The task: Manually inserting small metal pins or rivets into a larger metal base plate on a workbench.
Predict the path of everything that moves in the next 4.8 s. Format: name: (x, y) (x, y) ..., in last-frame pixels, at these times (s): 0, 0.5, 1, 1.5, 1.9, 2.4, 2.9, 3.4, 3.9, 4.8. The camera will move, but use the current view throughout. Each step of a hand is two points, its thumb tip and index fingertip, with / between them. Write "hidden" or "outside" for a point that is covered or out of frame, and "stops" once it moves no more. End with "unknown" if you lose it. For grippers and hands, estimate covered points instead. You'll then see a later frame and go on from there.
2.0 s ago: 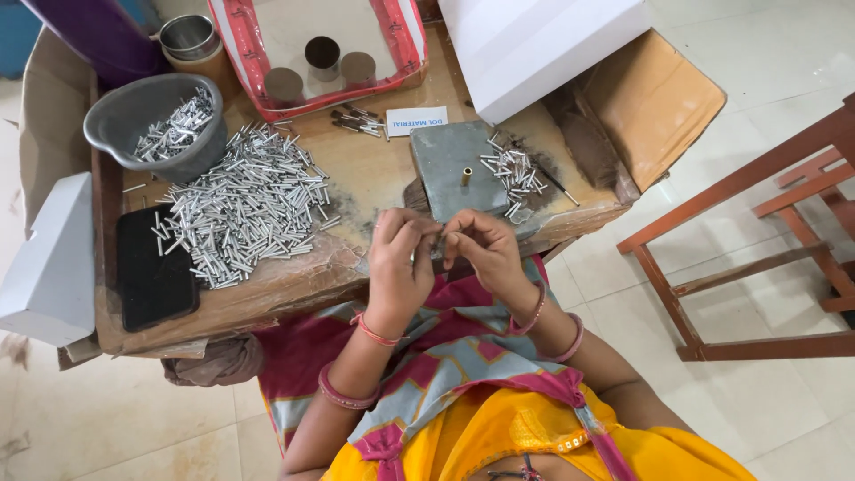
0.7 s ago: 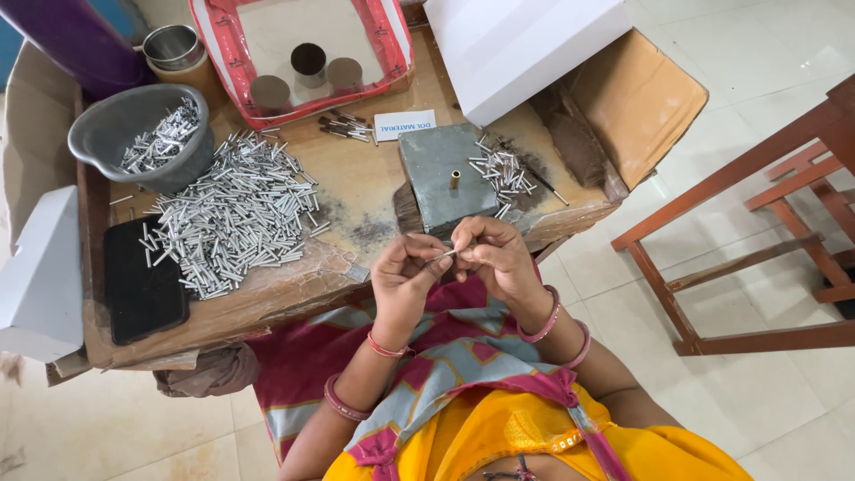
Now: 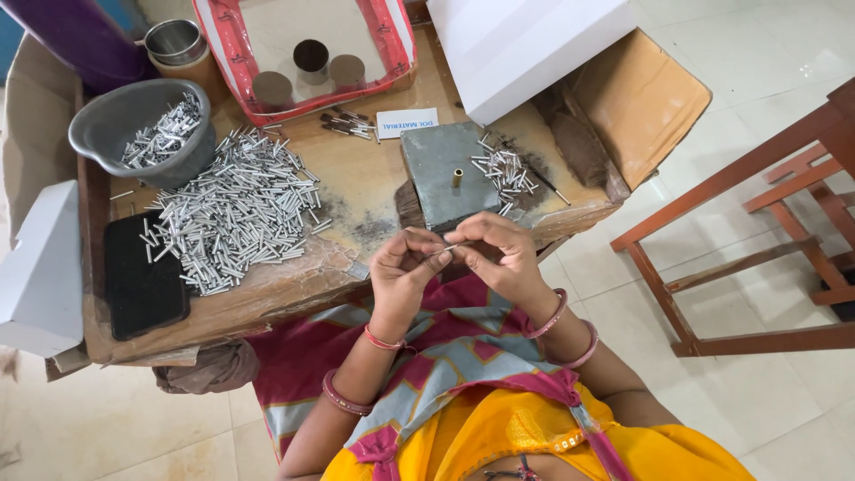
small silver metal pin: (449, 249) (450, 251) (452, 251) (454, 241) (457, 252) (460, 265) (463, 278) hidden hidden hidden
left hand: (445, 255)/(431, 254) (444, 253)/(436, 253) (447, 255)/(440, 253) (451, 247)/(444, 242) (458, 252)/(459, 249) (461, 261)/(457, 259) (459, 266)/(461, 265) (434, 264)/(431, 259) (417, 290)/(417, 282) (404, 256)/(398, 223)
right hand: (461, 251)/(454, 238) (465, 253)/(462, 241) (466, 253)/(471, 245) (468, 245)/(466, 232) (467, 255)/(472, 239) (467, 256)/(471, 250) (471, 256)/(473, 255) (479, 251)/(478, 251) (427, 257)/(428, 250) (423, 255)/(420, 244)

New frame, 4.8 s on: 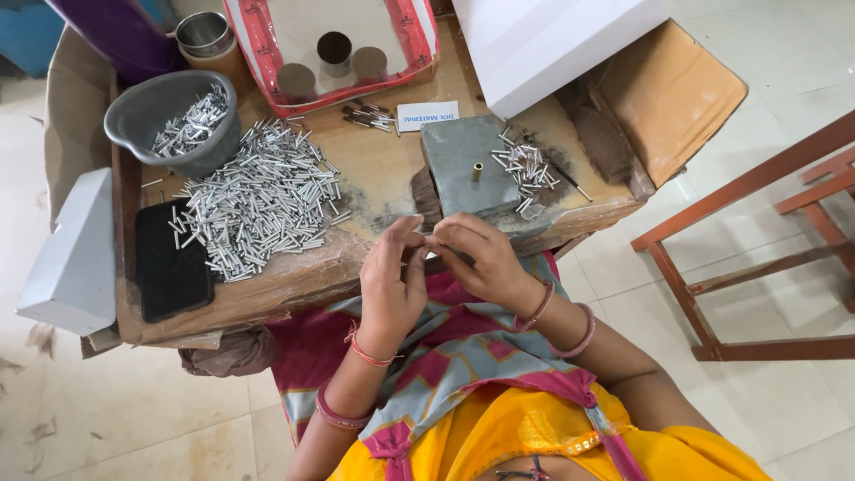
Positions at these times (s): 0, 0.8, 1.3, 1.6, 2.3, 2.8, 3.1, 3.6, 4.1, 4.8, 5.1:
small brass tube: (477, 171) (477, 171) (477, 171) (477, 171) (477, 171) (477, 171) (477, 171) (477, 171) (477, 171) (472, 179) (467, 190)
small silver metal pin: hidden (445, 261) (445, 244) (467, 245) (523, 177) hidden hidden hidden hidden hidden hidden
tuft of brown bristles: hidden hidden hidden hidden hidden hidden hidden (441, 223) (455, 251) hidden hidden
left hand: (419, 250)/(414, 217) (445, 263)/(435, 268) (445, 249)/(442, 249) (460, 246)/(452, 242) (425, 182)/(417, 182) (403, 193)/(403, 185) (420, 240)/(422, 218) (427, 241)/(424, 225) (453, 248)/(446, 245) (473, 197)/(469, 170) (470, 197)/(465, 182)
right hand: (438, 249)/(435, 238) (457, 264)/(460, 258) (456, 250)/(452, 238) (477, 244)/(476, 239) (526, 180)/(525, 172) (434, 235)/(429, 221) (436, 230)/(437, 221) (450, 228)/(452, 223) (466, 260)/(465, 265) (495, 217)/(491, 215) (495, 211)/(493, 212)

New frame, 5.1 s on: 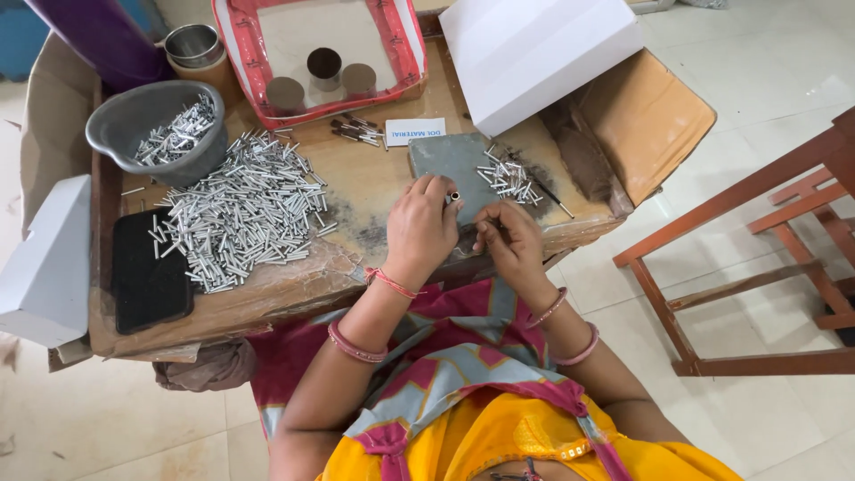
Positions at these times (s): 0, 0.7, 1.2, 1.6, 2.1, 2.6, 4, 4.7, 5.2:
small silver metal pin: hidden hidden hidden hidden hidden hidden hidden (426, 262) (471, 259)
tuft of brown bristles: hidden hidden hidden hidden (469, 217) (455, 248) hidden (467, 255) hidden
left hand: (458, 205)/(453, 190) (456, 214)/(451, 201) (456, 215)/(450, 204) (456, 215)/(449, 203) (462, 223)/(457, 221) (447, 248)/(442, 250) (451, 251)/(447, 240) (454, 266)/(464, 258) (464, 263)/(453, 262)
right hand: (482, 218)/(479, 219) (464, 205)/(457, 187) (470, 216)/(455, 189) (458, 194)/(460, 189) (481, 212)/(475, 213) (464, 259)/(464, 239) (472, 243)/(463, 245) (481, 263)/(479, 257) (488, 256)/(487, 253)

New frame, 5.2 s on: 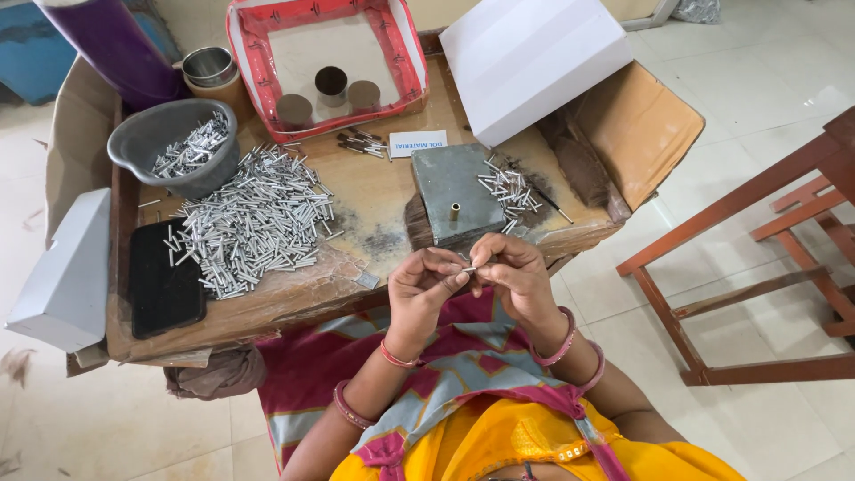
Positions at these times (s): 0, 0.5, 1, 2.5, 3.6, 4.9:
left hand: (461, 274)/(450, 274) (456, 277)/(444, 275) (454, 271)/(449, 274) (464, 277)/(458, 278) (467, 275)/(450, 281) (405, 194)/(413, 196)
right hand: (485, 267)/(483, 264) (473, 271)/(469, 262) (476, 274)/(471, 257) (478, 277)/(481, 270) (476, 283)/(479, 276) (453, 215)/(448, 199)

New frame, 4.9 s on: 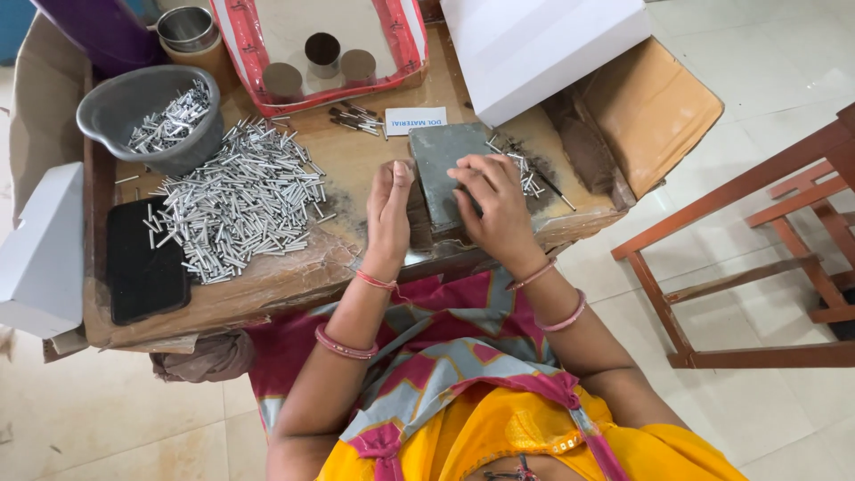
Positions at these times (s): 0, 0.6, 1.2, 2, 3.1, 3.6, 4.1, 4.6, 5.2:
tuft of brown bristles: hidden hidden (433, 209) (455, 229) (468, 191) (469, 195) (471, 200) (472, 204) (463, 251)
left hand: (404, 166)/(413, 168) (409, 216)/(406, 206) (415, 225)/(412, 211) (450, 224)/(451, 225) (463, 207)/(458, 194) (463, 207)/(456, 196) (461, 206)/(454, 198) (473, 212)/(463, 205) (458, 253)/(456, 256)
right hand: (456, 191)/(451, 173) (426, 218)/(428, 211) (440, 214)/(441, 209) (462, 239)/(464, 222) (475, 190)/(472, 183) (479, 209)/(468, 177) (464, 192)/(461, 176) (481, 199)/(479, 198) (469, 265)/(470, 245)

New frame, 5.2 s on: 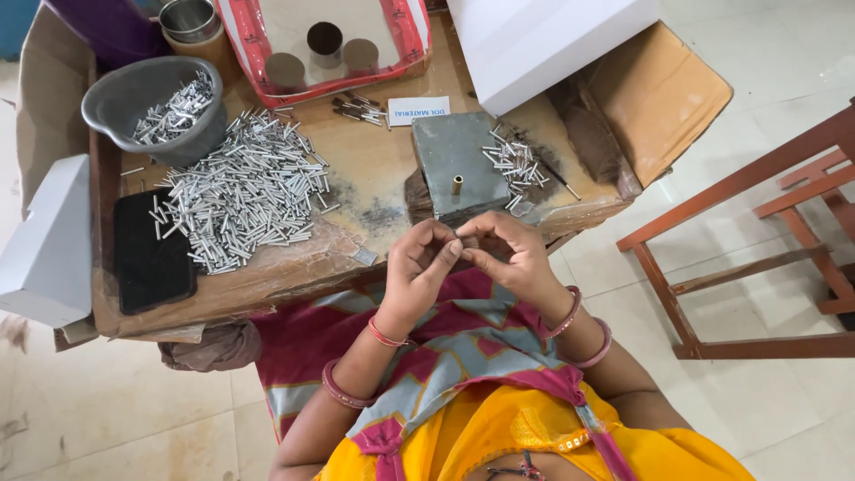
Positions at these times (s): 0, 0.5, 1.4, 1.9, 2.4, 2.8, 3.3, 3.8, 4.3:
small silver metal pin: (327, 208) hidden hidden (429, 249) (473, 248) (471, 244) (474, 242) stops
left hand: (455, 243)/(453, 246) (340, 214)/(336, 198) (458, 250)/(465, 233) (463, 248)/(462, 244) (470, 252)/(458, 251) (468, 249)/(458, 248) (468, 246)/(459, 243) (469, 245)/(462, 243) (474, 246)/(467, 252)
right hand: (466, 255)/(467, 234) (467, 259)/(465, 254) (479, 237)/(475, 237) (484, 246)/(482, 240) (490, 245)/(489, 240) (487, 247)/(483, 242) (490, 246)/(482, 231) (490, 245)/(492, 234) (489, 250)/(492, 246)

